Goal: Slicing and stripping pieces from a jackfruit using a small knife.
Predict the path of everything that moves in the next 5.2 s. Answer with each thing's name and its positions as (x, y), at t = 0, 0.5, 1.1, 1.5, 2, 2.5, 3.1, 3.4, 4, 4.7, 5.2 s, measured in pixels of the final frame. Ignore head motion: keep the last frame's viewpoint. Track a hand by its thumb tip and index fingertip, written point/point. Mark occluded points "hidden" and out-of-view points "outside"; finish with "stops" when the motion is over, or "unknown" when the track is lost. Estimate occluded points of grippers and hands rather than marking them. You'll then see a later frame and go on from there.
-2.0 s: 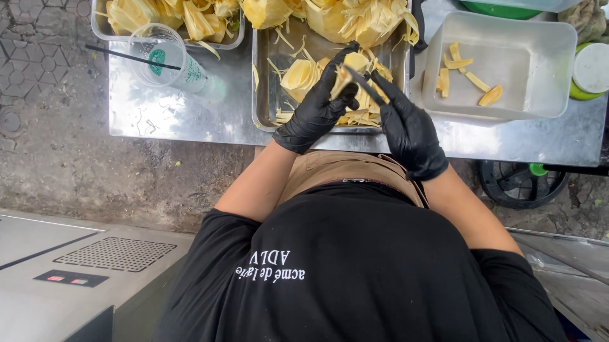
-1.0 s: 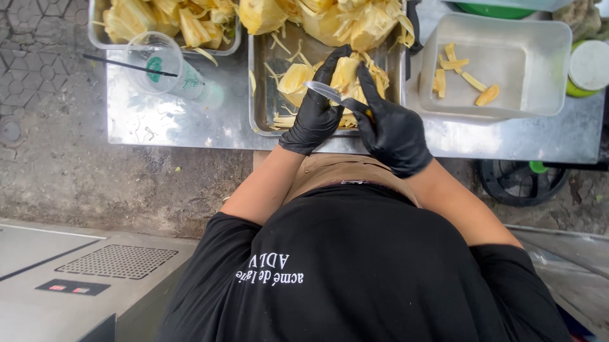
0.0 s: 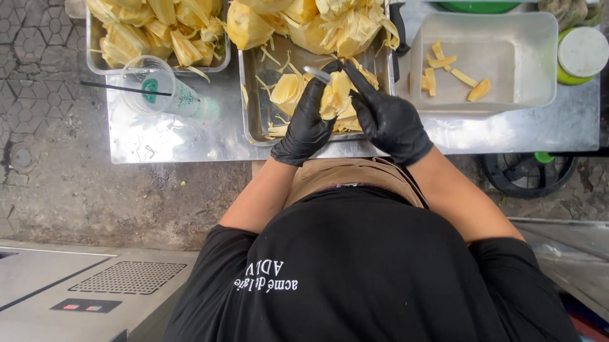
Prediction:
small knife with yellow handle: (328, 79) (368, 83) (366, 110) (379, 89) (432, 67) (377, 94) (410, 71) (390, 84) (349, 82) (380, 84) (387, 97)
yellow jackfruit pod: (336, 95) (325, 92) (302, 74) (337, 82) (292, 61) (324, 78) (320, 81) (311, 86) (337, 64) (324, 66) (332, 72)
left hand: (340, 105)/(334, 70) (337, 107)/(332, 74) (339, 106)/(294, 49) (353, 120)/(324, 58) (285, 70)/(292, 61) (331, 94)/(313, 57) (328, 93)/(314, 60) (334, 91)/(313, 56) (316, 71)/(326, 64) (316, 75)/(298, 48) (337, 84)/(328, 55)
right hand: (353, 102)/(350, 65) (381, 76)/(377, 106) (364, 107)/(353, 104) (353, 92)/(356, 88) (402, 73)/(401, 76) (345, 101)/(347, 71) (382, 75)/(391, 56) (365, 88)/(373, 87) (327, 90)/(328, 75) (356, 86)/(365, 59) (367, 96)/(368, 82)

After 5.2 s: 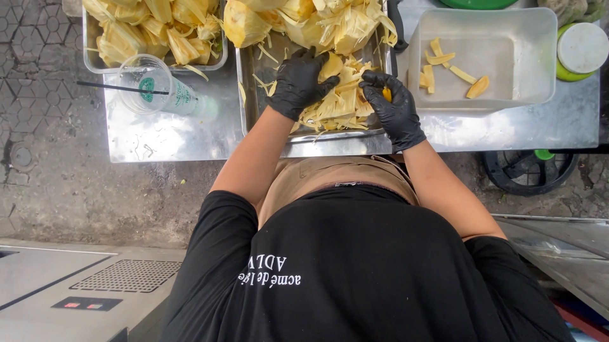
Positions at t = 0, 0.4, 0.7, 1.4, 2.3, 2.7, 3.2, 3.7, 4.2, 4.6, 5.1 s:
small knife with yellow handle: (387, 92) (394, 92) (405, 72) (396, 107) (374, 78) (397, 63) (390, 86) (379, 103) (382, 82) (437, 22) outside
yellow jackfruit pod: (330, 66) (307, 56) (334, 56) (312, 50) (301, 53) (325, 67) (330, 67) (299, 51) (287, 50) (397, 26) hidden
left hand: (336, 79)/(326, 49) (283, 48)/(296, 60) (304, 60)/(321, 52) (288, 67)/(306, 55) (279, 68)/(297, 50) (291, 80)/(306, 60) (301, 84)/(311, 63) (289, 68)/(296, 48) (270, 69)/(281, 54) (304, 81)/(294, 62) (306, 87)/(275, 57)
right hand: (366, 92)/(367, 77) (375, 92)/(371, 79) (370, 79)/(375, 59) (367, 94)/(366, 96) (348, 86)/(350, 66) (355, 80)/(359, 56) (355, 82)/(366, 68) (340, 114)/(345, 101) (352, 85)/(355, 71) (407, 18)/(411, 20) outside

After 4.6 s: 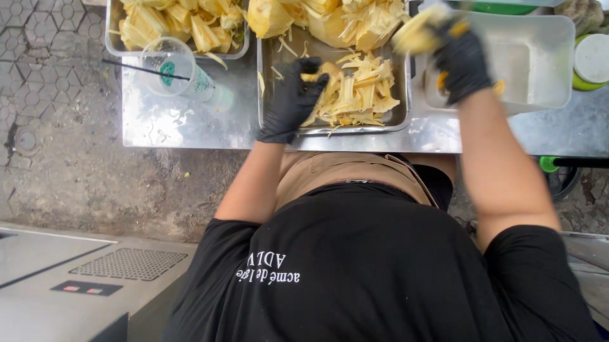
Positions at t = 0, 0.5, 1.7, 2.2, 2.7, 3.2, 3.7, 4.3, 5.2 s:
small knife with yellow handle: (459, 30) (479, 2) (371, 96) (358, 108) (340, 85) (351, 78) (400, 71) (389, 63) (406, 77)
fibrous jackfruit chunk: (307, 80) (312, 79) (310, 74) (330, 84) (340, 92) (348, 102) (342, 103) (332, 83) (319, 93)
left hand: (326, 80)/(317, 61) (325, 87)/(296, 56) (288, 61)/(313, 52) (318, 67)/(334, 57) (323, 78)/(338, 69) (339, 91)/(349, 76) (337, 100)/(344, 78) (334, 86)/(315, 43) (305, 83)/(325, 65)
right hand: (430, 26)/(433, 28) outside (356, 104)/(371, 67) (365, 112)/(360, 82) (359, 102)/(361, 62) (369, 92)/(364, 57) (409, 64)/(396, 71) (387, 77)/(384, 56) (381, 86)/(386, 81)

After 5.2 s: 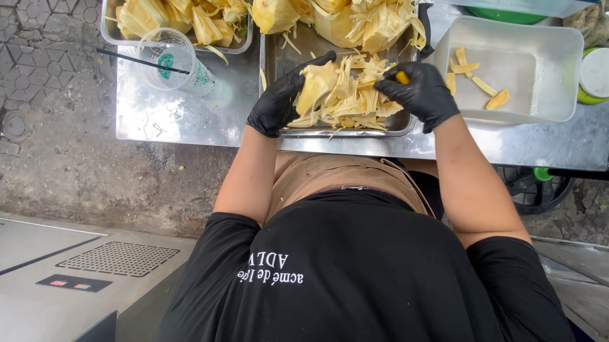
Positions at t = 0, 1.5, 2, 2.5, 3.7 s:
small knife with yellow handle: (402, 77) (356, 111) (345, 89) (370, 102) (383, 88)
fibrous jackfruit chunk: (316, 87) (349, 90) (351, 92) (343, 93) (308, 73)
left hand: (302, 77)/(324, 60) (355, 113)/(352, 61) (361, 112)/(351, 62) (353, 110)/(344, 67) (321, 91)/(305, 56)
right hand: (377, 84)/(383, 80) (368, 124)/(373, 79) (368, 114)/(374, 67) (375, 111)/(380, 68) (395, 86)/(376, 83)

